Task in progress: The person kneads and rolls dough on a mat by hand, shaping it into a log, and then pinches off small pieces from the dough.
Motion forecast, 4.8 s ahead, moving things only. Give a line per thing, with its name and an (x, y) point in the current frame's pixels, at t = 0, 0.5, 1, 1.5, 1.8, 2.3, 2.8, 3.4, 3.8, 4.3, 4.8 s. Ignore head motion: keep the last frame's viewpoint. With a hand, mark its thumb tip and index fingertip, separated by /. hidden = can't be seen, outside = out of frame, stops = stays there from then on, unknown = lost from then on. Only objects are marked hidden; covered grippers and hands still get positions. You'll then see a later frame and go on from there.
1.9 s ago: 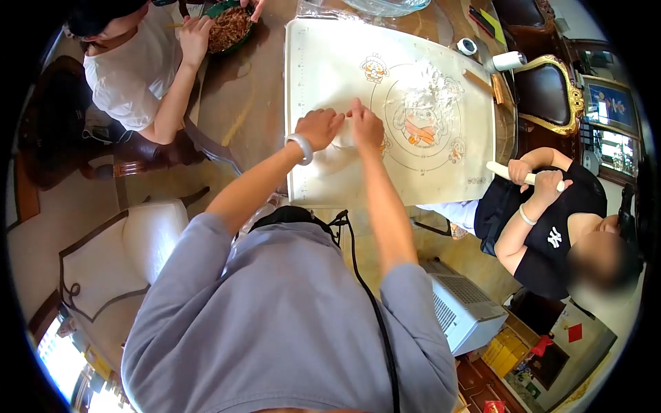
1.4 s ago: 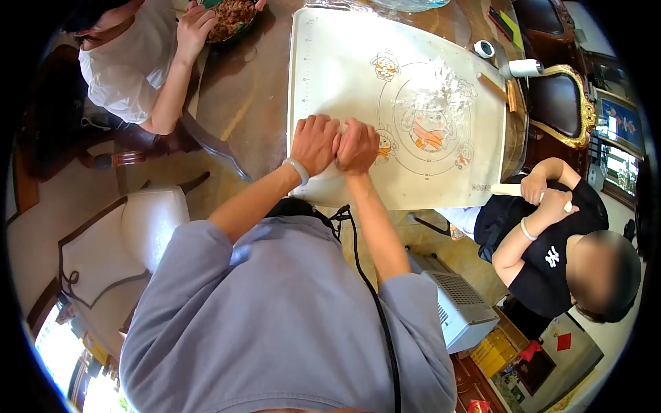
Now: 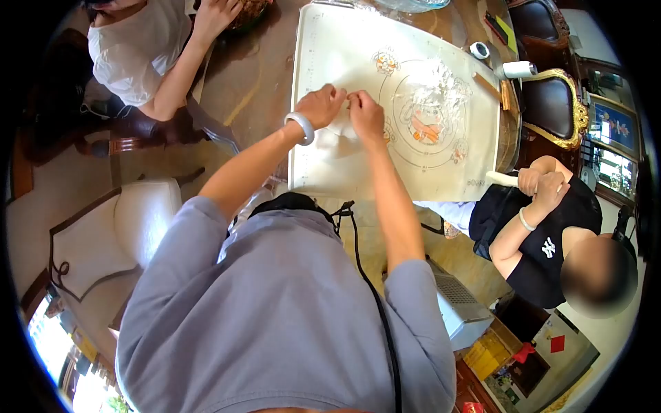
large lump of white dough: (336, 124) (336, 142) (338, 135) (337, 129) (342, 122) (357, 130) (345, 122) (336, 135) (344, 122) (334, 140) (339, 119)
left hand: (339, 99)/(335, 102) (343, 117)/(340, 110) (342, 111)/(338, 107) (346, 105)/(336, 102) (349, 105)/(338, 101) (342, 146)/(331, 122) (327, 143)/(317, 153) (350, 108)/(337, 109) (354, 81)/(338, 93) (342, 124)/(340, 108) (340, 91)/(331, 92)
right hand: (350, 97)/(351, 102) (343, 110)/(347, 103) (345, 107)/(345, 107) (340, 102)/(343, 103) (352, 99)/(357, 83) (373, 130)/(382, 123) (367, 100)/(368, 99) (356, 109)/(358, 112) (358, 80)/(359, 93) (345, 124)/(350, 115) (356, 87)/(356, 97)

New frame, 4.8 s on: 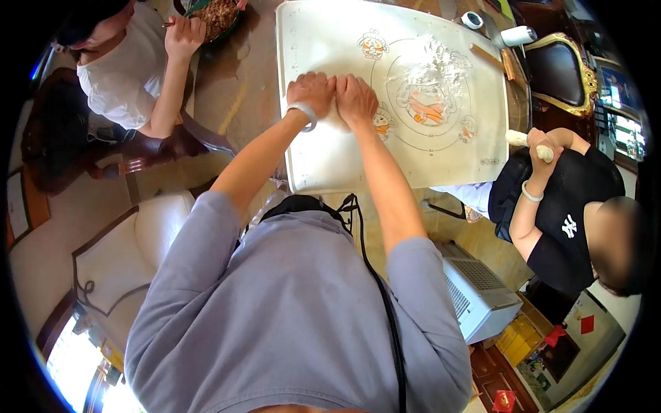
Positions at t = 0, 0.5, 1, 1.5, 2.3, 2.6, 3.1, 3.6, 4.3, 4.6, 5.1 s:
large lump of white dough: (332, 112) (323, 127) (334, 112) (317, 124) (320, 122) (328, 140) (330, 131) (331, 132) (323, 151) (326, 135) (326, 152)
left hand: (328, 84)/(320, 86) (327, 105)/(325, 102) (329, 80)/(321, 86) (321, 103)/(319, 103) (307, 115)/(294, 94) (355, 99)/(353, 76) (334, 124)/(320, 98) (331, 117)/(318, 97) (326, 123)/(325, 113) (323, 92)/(319, 89) (330, 112)/(326, 113)
right hand: (342, 77)/(345, 86) (328, 105)/(335, 98) (339, 78)/(342, 82) (319, 103)/(327, 94) (332, 129)/(352, 118) (338, 147)/(337, 153) (337, 74)/(335, 90) (328, 79)/(335, 83) (327, 117)/(330, 111) (323, 86)/(328, 76) (332, 109)/(335, 104)

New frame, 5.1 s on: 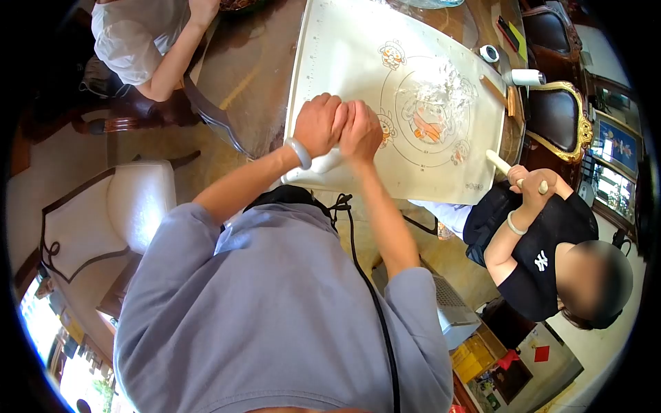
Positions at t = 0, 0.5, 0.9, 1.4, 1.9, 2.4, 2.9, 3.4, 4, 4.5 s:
large lump of white dough: (329, 149) (336, 134) (328, 128) (353, 130) (351, 113) (337, 125) (345, 116) (338, 125) (343, 122) (336, 122)
left hand: (343, 111)/(338, 110) (345, 96)/(342, 93) (319, 116)/(304, 102) (328, 90)/(327, 89) (355, 65)/(351, 68) (346, 93)/(341, 96) (349, 73)/(340, 87) (350, 99)/(345, 91) (348, 92)/(341, 94) (347, 89)/(337, 93)
right hand: (345, 108)/(348, 103) (348, 88)/(354, 79) (337, 109)/(346, 95) (366, 134)/(367, 128) (381, 79)/(369, 83) (351, 85)/(357, 91) (367, 66)/(359, 80) (349, 91)/(358, 81) (356, 87)/(353, 95) (350, 85)/(358, 82)

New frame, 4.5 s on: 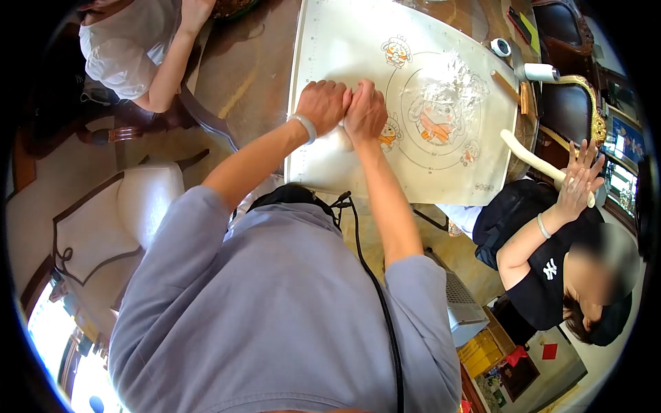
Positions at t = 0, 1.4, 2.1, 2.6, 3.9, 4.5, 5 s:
large lump of white dough: (337, 128) (344, 118) (340, 126) (331, 144) stops
left hand: (348, 92)/(338, 97) (330, 95)/(326, 94) (306, 111)/(305, 105) (344, 115)/(339, 113) (338, 90)/(335, 87) (345, 107)/(334, 110) (338, 100)/(341, 84)
right hand: (350, 88)/(359, 84) (387, 94)/(386, 96) (371, 95)/(372, 94) (347, 109)/(347, 113) (342, 91)/(343, 81) (334, 116)/(342, 113) (343, 98)/(344, 86)

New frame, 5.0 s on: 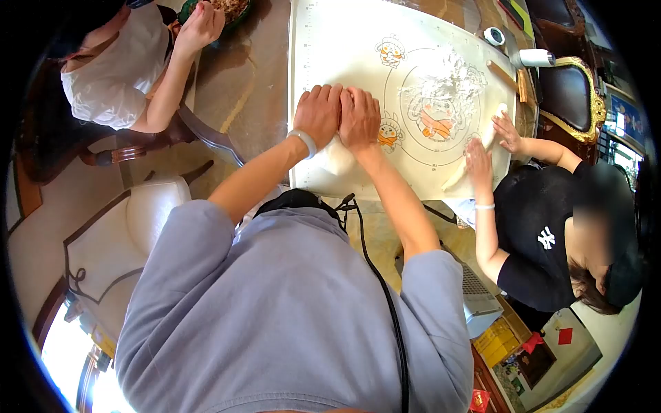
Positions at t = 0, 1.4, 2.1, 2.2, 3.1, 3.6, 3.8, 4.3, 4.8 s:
large lump of white dough: (335, 146) (340, 146) (331, 173) (327, 162) (329, 145) (318, 167) (315, 162) (331, 146) (317, 163)
left hand: (337, 107)/(338, 90) (350, 110)/(338, 110) (312, 150)/(301, 147) (317, 168)/(313, 174) (338, 102)/(330, 108) (328, 130)/(324, 136) (324, 129)/(322, 124) (333, 103)/(326, 105) (323, 134)/(324, 126)
right hand: (342, 104)/(342, 92) (367, 107)/(376, 102) (336, 128)/(344, 115) (331, 114)/(334, 103) (334, 100)/(343, 107) (330, 130)/(333, 133) (325, 124)/(330, 122) (343, 97)/(345, 99) (323, 128)/(329, 131)

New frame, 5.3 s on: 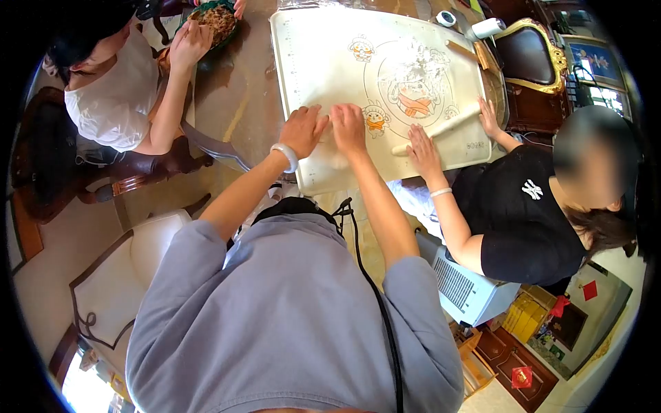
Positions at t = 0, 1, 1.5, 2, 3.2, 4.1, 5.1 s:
large lump of white dough: (327, 148) (322, 126) (318, 138) (322, 130) (319, 138) (312, 131) (336, 132)
left hand: (326, 120)/(320, 109) (311, 125)/(295, 111) (321, 111)/(315, 106) (324, 91)/(316, 97) (312, 106)/(309, 110) (303, 116)/(289, 102) (334, 130)/(311, 107)
right hand: (329, 112)/(336, 106) (340, 98)/(348, 92) (329, 108)/(334, 107) (337, 88)/(337, 98) (330, 107)/(330, 115) (315, 126)/(328, 118) (361, 102)/(365, 103)

